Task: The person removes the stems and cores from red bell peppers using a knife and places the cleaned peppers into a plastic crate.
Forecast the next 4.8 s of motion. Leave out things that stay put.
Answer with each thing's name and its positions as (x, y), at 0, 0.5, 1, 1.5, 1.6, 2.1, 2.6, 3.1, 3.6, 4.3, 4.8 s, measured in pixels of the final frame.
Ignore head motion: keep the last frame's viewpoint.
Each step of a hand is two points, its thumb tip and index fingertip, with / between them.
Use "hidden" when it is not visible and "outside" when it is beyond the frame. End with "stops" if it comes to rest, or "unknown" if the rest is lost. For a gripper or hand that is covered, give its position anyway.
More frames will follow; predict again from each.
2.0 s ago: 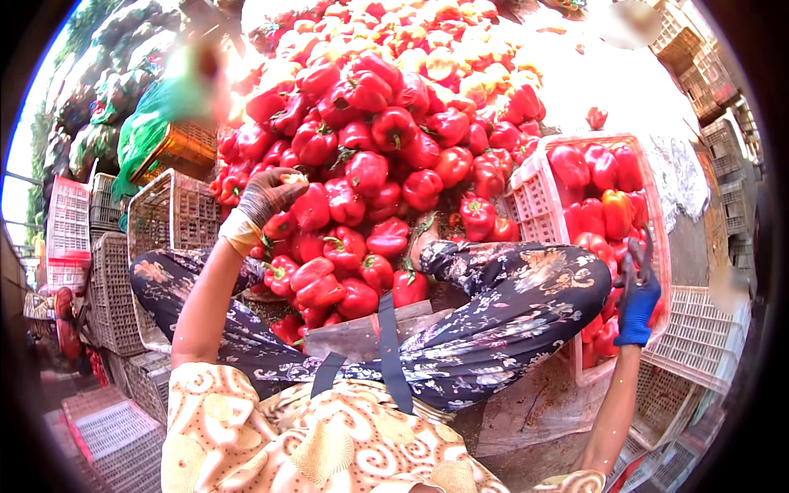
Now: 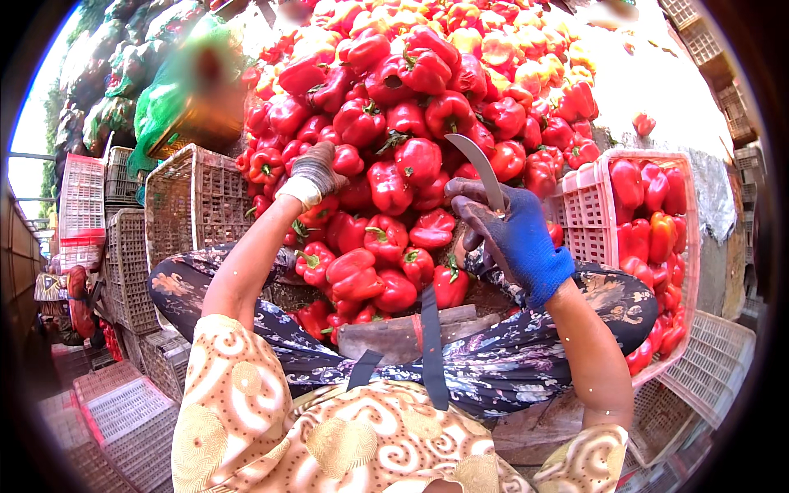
curved knife: (492, 191) (485, 193) (469, 195) (469, 176) (453, 172) (491, 161) (503, 169) (529, 179) (517, 180) (579, 171) (655, 343)
red bell pepper: (345, 160) (354, 166) (397, 172) (433, 150) (414, 136) (443, 145) (447, 165) (451, 178) (443, 145) (526, 135) (659, 328)
pepper core with stem: hidden hidden hidden hidden hidden hidden hidden hidden hidden (418, 222) (410, 205)
left hand: (343, 181)/(331, 155) (358, 186)/(339, 138) (406, 179)/(376, 140) (451, 179)/(380, 118) (428, 157)/(361, 112) (415, 152)/(420, 115) (445, 166)/(446, 143) (421, 154)/(439, 135) (450, 178)/(461, 172) (428, 210)/(418, 216) (414, 189)/(402, 204)
right hand: (459, 205)/(452, 192) (453, 205)/(449, 195) (449, 199)/(454, 182) (454, 182)/(465, 143) (441, 185)/(460, 142) (443, 189)/(482, 110) (454, 202)/(479, 110) (491, 195)/(485, 189) (450, 210)/(482, 134) (541, 179)/(547, 146) (646, 340)/(674, 328)

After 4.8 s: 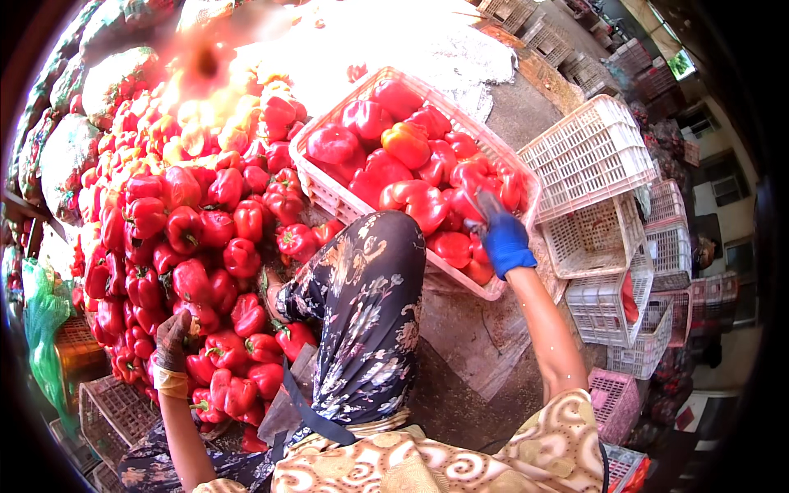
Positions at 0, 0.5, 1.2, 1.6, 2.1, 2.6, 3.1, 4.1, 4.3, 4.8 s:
curved knife: (482, 210) (484, 158) (194, 255) (198, 273) (198, 267) (204, 293) (189, 277) (203, 259) (199, 257) (202, 269)
red bell pepper: hidden (163, 355) (171, 362) (168, 348) (176, 306) (163, 309) (145, 317) (200, 303) (191, 292) (193, 277)
pepper core with stem: (191, 325) (127, 353) hidden hidden hidden hidden hidden hidden hidden hidden
left hand: (182, 314)/(189, 329) (118, 343)/(131, 351) (182, 375)/(151, 345) (178, 355)/(151, 331) (192, 348)/(141, 286) (174, 330)/(135, 294) (133, 337)/(120, 296) (198, 321)/(179, 317) (202, 319)/(171, 294) (194, 310)/(201, 284)
right hand: (472, 217)/(486, 181) (470, 154)/(468, 134) (175, 283)/(172, 267) (181, 300)/(184, 295) (179, 296)/(179, 274) (208, 314)/(178, 265) (176, 328)/(157, 263) (192, 296)/(199, 297) (182, 292)/(183, 277) (190, 311)/(169, 244)

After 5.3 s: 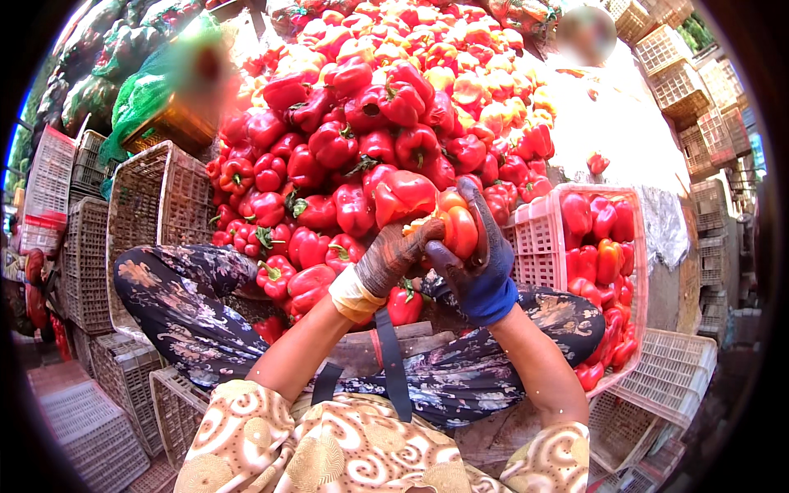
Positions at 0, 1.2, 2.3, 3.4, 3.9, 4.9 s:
curved knife: (481, 232) (479, 246) (652, 291) (658, 334) (625, 326) (478, 194)
red bell pepper: (428, 212) (426, 226) (619, 251) (660, 313) (633, 315) hidden
pepper core with stem: hidden (410, 244) (567, 283) (418, 226) (410, 243) hidden
left hand: (437, 230)/(444, 239) (425, 262)/(412, 241) (581, 300)/(600, 264) (431, 241)/(429, 229) (426, 261)/(419, 245) (352, 204)/(329, 190)
right hand: (425, 250)/(470, 185) (434, 254)/(451, 214) (639, 274)/(624, 270) (646, 320)/(672, 315) (619, 322)/(632, 314) (466, 219)/(468, 183)

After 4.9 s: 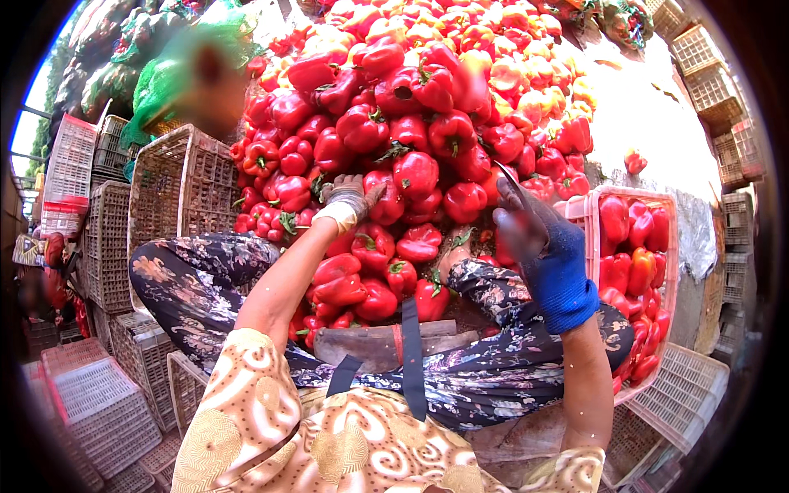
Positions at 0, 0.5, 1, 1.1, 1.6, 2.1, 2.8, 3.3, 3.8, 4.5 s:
curved knife: (518, 195) (508, 204) (482, 217) (486, 219) (494, 206) (480, 229) (534, 200) (554, 233) (565, 224) (511, 207)
red bell pepper: (383, 197) (405, 203) (421, 199) (439, 195) (454, 179) (446, 139) (479, 191) (481, 225) (495, 223) (436, 172)
left hand: (383, 190)/(359, 174) (417, 221)/(393, 180) (436, 217)/(409, 173) (453, 227)/(424, 167) (480, 221)/(435, 144) (430, 126)/(414, 106) (498, 211)/(478, 162) (482, 204)/(496, 207) (466, 246)/(471, 175) (450, 204)/(443, 178)
right hand: (503, 221)/(509, 182) (499, 230)/(501, 192) (469, 230)/(472, 229) (468, 225)/(471, 227) (477, 220)/(474, 215) (462, 237)/(464, 233) (489, 243)/(494, 193) (512, 257)/(503, 242) (532, 252)/(520, 201) (486, 232)/(478, 201)

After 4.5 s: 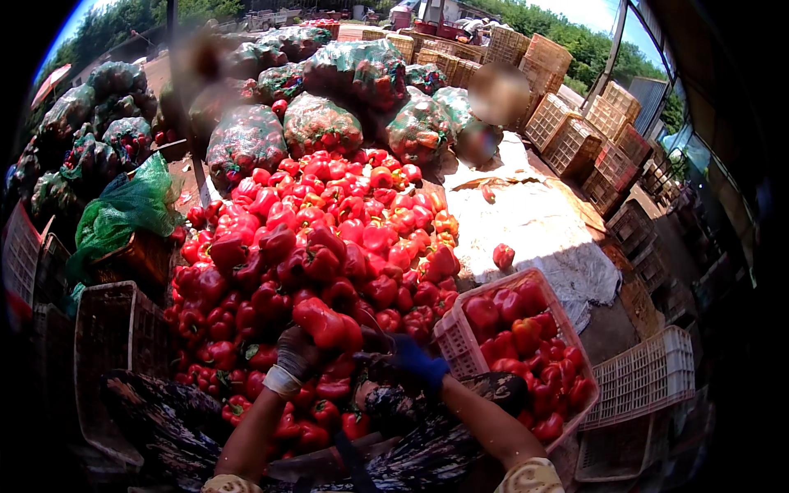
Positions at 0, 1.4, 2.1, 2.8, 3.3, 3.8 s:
curved knife: (380, 333) (395, 325) (378, 325) (481, 358) (555, 417) (555, 413)
red bell pepper: (327, 325) (352, 342) (342, 349) (436, 349) (564, 405) (561, 402)
left hand: (340, 344)/(331, 327) (197, 322)/(181, 301) (336, 347)/(336, 312) (278, 255)/(278, 243) (296, 289)/(297, 286) (399, 317)/(419, 294)
right hand: (366, 353)/(358, 336) (373, 344)/(374, 341) (359, 350)/(362, 345) (457, 360)/(455, 342) (555, 424)/(566, 405) (552, 421)/(557, 407)

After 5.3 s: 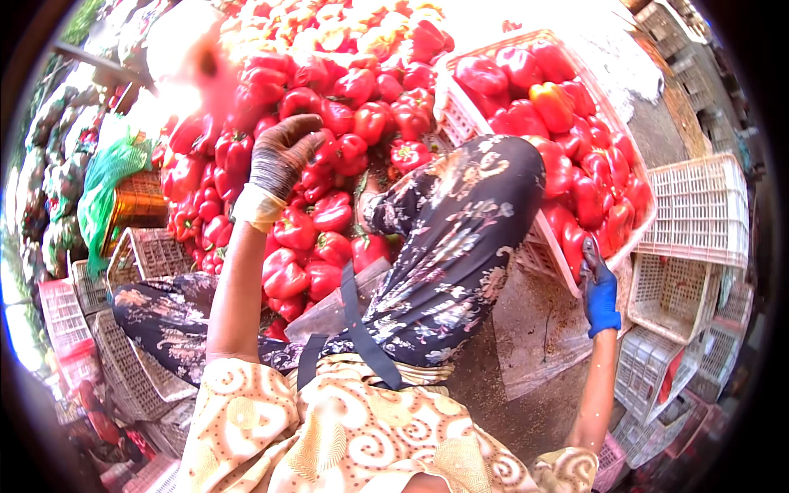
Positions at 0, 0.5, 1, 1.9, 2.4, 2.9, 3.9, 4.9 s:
curved knife: (587, 265) (590, 121) (368, 111) (325, 196) (320, 151) (325, 141) (346, 128) (310, 149)
red bell pepper: (333, 211) (335, 211) (337, 211) (250, 150) (278, 164) (268, 173) (280, 150) (295, 186)
left hand: (324, 140)/(324, 126) (344, 227)/(338, 193) (346, 231)/(330, 192) (249, 151)/(230, 147) (266, 166)/(257, 145) (240, 162)/(268, 146) (236, 180)/(273, 153) (309, 209)/(276, 153)
right hand: (587, 267)/(587, 245) (530, 63)/(508, 31) (330, 117)/(325, 111) (320, 210)/(322, 209) (290, 184)/(301, 131) (293, 165)/(303, 170) (308, 171)/(316, 142) (307, 191)/(295, 150)

